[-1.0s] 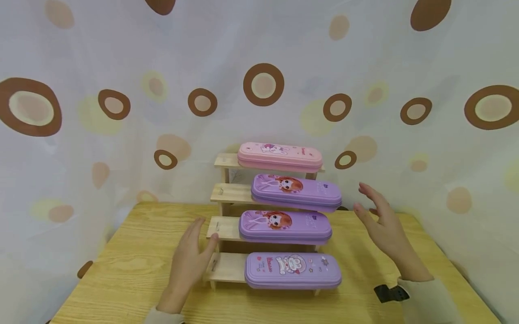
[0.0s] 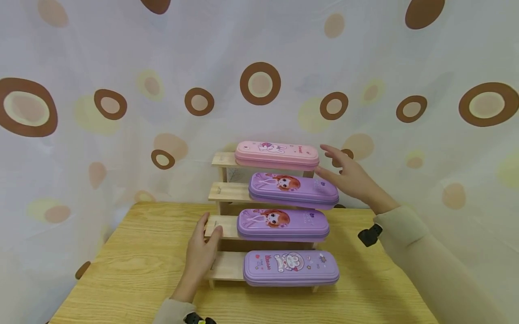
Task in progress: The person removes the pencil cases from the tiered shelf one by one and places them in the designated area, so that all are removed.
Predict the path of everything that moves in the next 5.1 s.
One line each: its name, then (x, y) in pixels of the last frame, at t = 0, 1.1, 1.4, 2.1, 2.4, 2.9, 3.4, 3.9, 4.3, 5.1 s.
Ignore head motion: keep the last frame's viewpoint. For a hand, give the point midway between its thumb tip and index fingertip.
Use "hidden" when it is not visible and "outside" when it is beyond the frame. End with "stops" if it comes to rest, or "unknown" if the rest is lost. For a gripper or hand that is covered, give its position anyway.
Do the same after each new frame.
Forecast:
pink pencil case: (277, 154) (277, 154) (280, 153) (312, 153) (330, 159) (360, 169) (384, 183) (376, 201) (367, 214) (360, 224)
right hand: (321, 158) (305, 156) (310, 153) (343, 158) (363, 164) (393, 175) (415, 190) (404, 207) (394, 217) (386, 226)

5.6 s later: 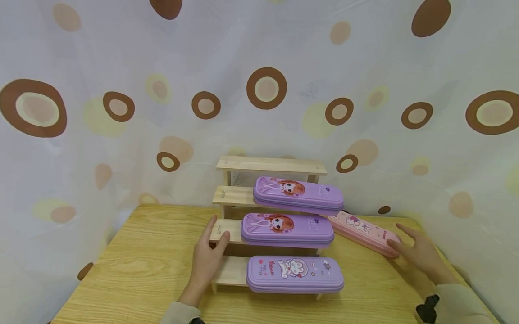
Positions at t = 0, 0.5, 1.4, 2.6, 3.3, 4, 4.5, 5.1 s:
purple pencil case with red-haired girl: (298, 194) (298, 194) (298, 194) (298, 194) (299, 194) (317, 198) (336, 205) (366, 209)
right hand: (393, 229) (393, 218) (368, 199) (326, 193) (324, 194) (343, 198) (362, 206) (391, 213)

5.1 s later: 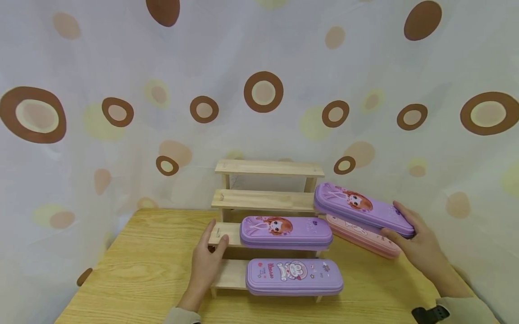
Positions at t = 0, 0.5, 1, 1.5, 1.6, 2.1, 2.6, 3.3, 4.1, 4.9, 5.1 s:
purple pencil case with red-haired girl: (363, 210) (382, 217) (376, 230) (371, 241) (369, 243) (365, 250) (365, 254) stops
right hand: (388, 214) (408, 220) (401, 233) (392, 244) (392, 246) (388, 250) (386, 257) (385, 243) (371, 230) (343, 224) (337, 224)

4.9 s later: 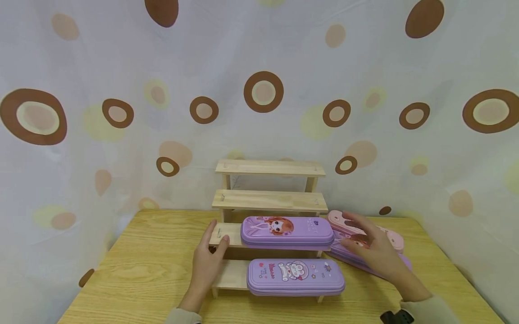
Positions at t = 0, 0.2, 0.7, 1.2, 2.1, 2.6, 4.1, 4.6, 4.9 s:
purple pencil case with red-haired girl: (287, 232) (287, 232) (287, 232) (287, 232) (290, 233) (302, 234) (366, 243) (385, 247) (390, 250)
right hand: (344, 223) (339, 224) (325, 225) (315, 226) (315, 229) (326, 230) (392, 242) (411, 246) (414, 249)

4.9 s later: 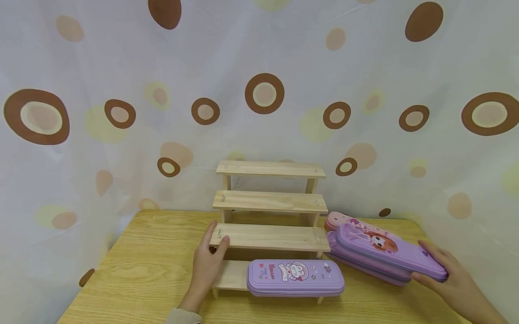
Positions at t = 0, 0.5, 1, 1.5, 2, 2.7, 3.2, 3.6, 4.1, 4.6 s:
purple pencil case with red-haired girl: (390, 251) (395, 264) (397, 276) (392, 285) stops
right hand: (414, 251) (418, 263) (419, 273) (416, 280) (409, 287) (410, 277) (403, 269) (390, 266) (367, 264) (345, 267)

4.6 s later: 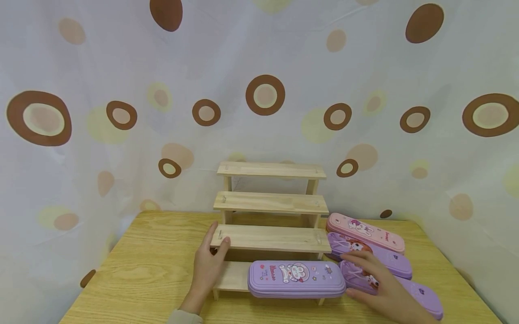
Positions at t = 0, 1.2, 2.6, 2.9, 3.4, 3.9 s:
lavender pencil case with white bunny: (297, 278) (297, 278) (313, 283) (323, 282) (340, 284) (361, 292)
right hand: (346, 268) (319, 273) (333, 277) (342, 278) (358, 280) (379, 286)

